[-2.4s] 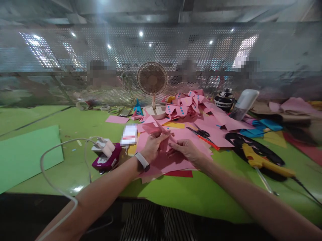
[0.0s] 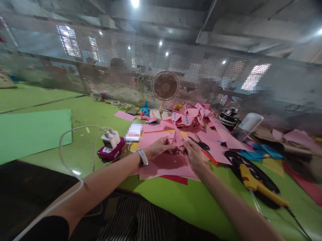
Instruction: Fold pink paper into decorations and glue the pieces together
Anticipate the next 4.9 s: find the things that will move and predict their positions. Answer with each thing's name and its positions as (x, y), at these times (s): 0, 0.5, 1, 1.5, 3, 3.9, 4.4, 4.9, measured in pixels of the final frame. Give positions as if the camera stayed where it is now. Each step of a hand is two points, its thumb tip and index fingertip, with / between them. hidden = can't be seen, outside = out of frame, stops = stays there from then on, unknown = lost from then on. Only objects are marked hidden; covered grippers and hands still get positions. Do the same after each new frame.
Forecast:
folded pink paper piece: (176, 139) (171, 138) (171, 138) (172, 136) (175, 139) (174, 140) (175, 141) (182, 148)
left hand: (178, 147)/(176, 145) (170, 136)/(172, 136) (174, 141)/(175, 141) (172, 142)/(172, 135) (165, 130)/(168, 133) (168, 135)/(171, 132) (166, 137)/(169, 126) (185, 163)/(188, 145)
right hand: (183, 141)/(184, 149) (180, 143)/(181, 151) (180, 143)/(180, 151) (183, 140)/(184, 146) (187, 138)/(186, 140) (186, 143)/(185, 135) (182, 150)/(179, 152) (183, 145)/(182, 146)

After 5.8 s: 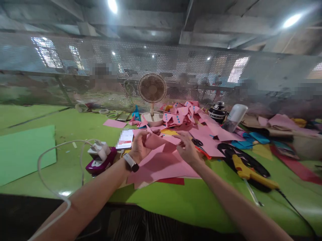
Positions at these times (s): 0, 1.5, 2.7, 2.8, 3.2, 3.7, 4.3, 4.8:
folded pink paper piece: (162, 141) (165, 148) (167, 145) (168, 145) (169, 149) stops
left hand: (150, 133)/(156, 131) (162, 147)/(160, 148) (162, 150)/(159, 152) (162, 150)/(159, 153) (162, 153)/(162, 151) (161, 154)/(161, 154) stops
right hand: (179, 147)/(173, 137) (162, 143)/(159, 136) (164, 132)/(159, 131) (165, 133)/(160, 132) (155, 143)/(157, 135) (159, 134)/(158, 134) stops

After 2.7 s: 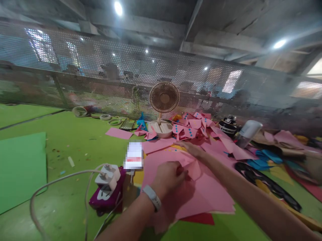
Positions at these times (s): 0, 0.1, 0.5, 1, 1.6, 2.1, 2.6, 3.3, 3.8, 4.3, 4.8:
folded pink paper piece: (186, 164) (187, 164) (188, 169) (188, 167) (188, 169) (188, 170) (188, 170) (189, 170) (190, 170) (188, 171) (191, 174)
left hand: (184, 172)/(179, 174) (184, 172)/(179, 175) (183, 175)/(182, 173) (182, 177)/(181, 177) (183, 176)/(180, 176) (184, 177)/(180, 176) (183, 176)/(180, 174) (183, 177)/(180, 175) (187, 175)/(181, 175) (181, 157)/(183, 160) (186, 163)/(184, 166)
right hand: (180, 147)/(173, 144) (180, 148)/(173, 146) (170, 161)/(170, 149) (174, 149)/(171, 148) (171, 149)/(170, 151) (172, 151)/(172, 149) (171, 149)/(170, 150) (172, 149)/(171, 149) (173, 147)/(172, 149) (186, 156)/(185, 155) (188, 163)/(186, 162)

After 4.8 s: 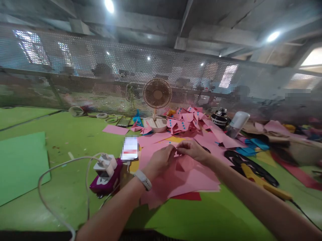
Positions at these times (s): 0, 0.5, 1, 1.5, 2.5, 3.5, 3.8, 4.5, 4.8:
yellow hot glue gun: (257, 181) (257, 181) (257, 181) (257, 181) (257, 181) (257, 179) (256, 179) (261, 171) (251, 164)
left hand: (175, 152)/(175, 154) (175, 155)/(173, 155) (175, 155)/(173, 154) (176, 155)/(173, 156) (178, 156)/(173, 157) (168, 150)/(166, 153) (166, 148)/(166, 151) stops
right hand: (177, 151)/(176, 151) (177, 152)/(176, 153) (179, 153)/(176, 154) (180, 155)/(177, 155) (182, 155)/(179, 156) (276, 190)/(262, 178) (272, 189)/(260, 177) (272, 180)/(265, 168) (252, 167)/(251, 165)

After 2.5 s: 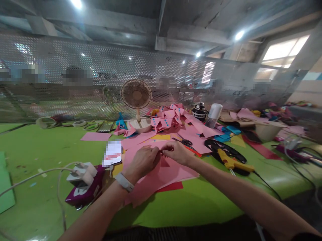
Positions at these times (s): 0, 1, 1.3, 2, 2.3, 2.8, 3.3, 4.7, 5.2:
folded pink paper piece: (164, 161) (162, 158) (161, 160) (160, 160) (162, 159) (157, 158) (158, 161) stops
yellow hot glue gun: (229, 162) (230, 161) (230, 161) (232, 154) (222, 149) (170, 146) (174, 153) hidden hidden
left hand: (159, 154)/(156, 155) (150, 150)/(150, 152) (148, 147)/(149, 151) (147, 149)/(148, 152) (147, 148)/(149, 151) (147, 148)/(149, 151) (148, 148)/(151, 152) (150, 150)/(152, 152) (150, 147)/(153, 151)
right hand: (163, 152)/(161, 153) (244, 168)/(234, 160) (242, 167)/(232, 159) (240, 160)/(235, 151) (223, 152)/(222, 151) (171, 158)/(169, 155) (174, 161)/(171, 160) unknown

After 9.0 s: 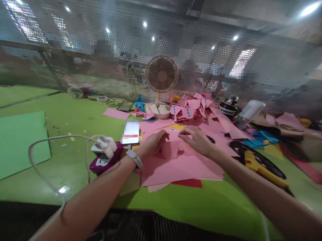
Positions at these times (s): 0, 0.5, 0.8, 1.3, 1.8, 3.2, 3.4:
left hand: (166, 136)/(167, 139) (166, 139)/(168, 140) (166, 140)/(168, 140) (167, 138)/(168, 140) (165, 150)/(173, 137) (168, 149)/(175, 138) (169, 148)/(175, 138)
right hand: (181, 135)/(180, 137) (173, 135)/(172, 136) (173, 134)/(171, 135) (173, 134)/(172, 137) (175, 142)/(174, 145) stops

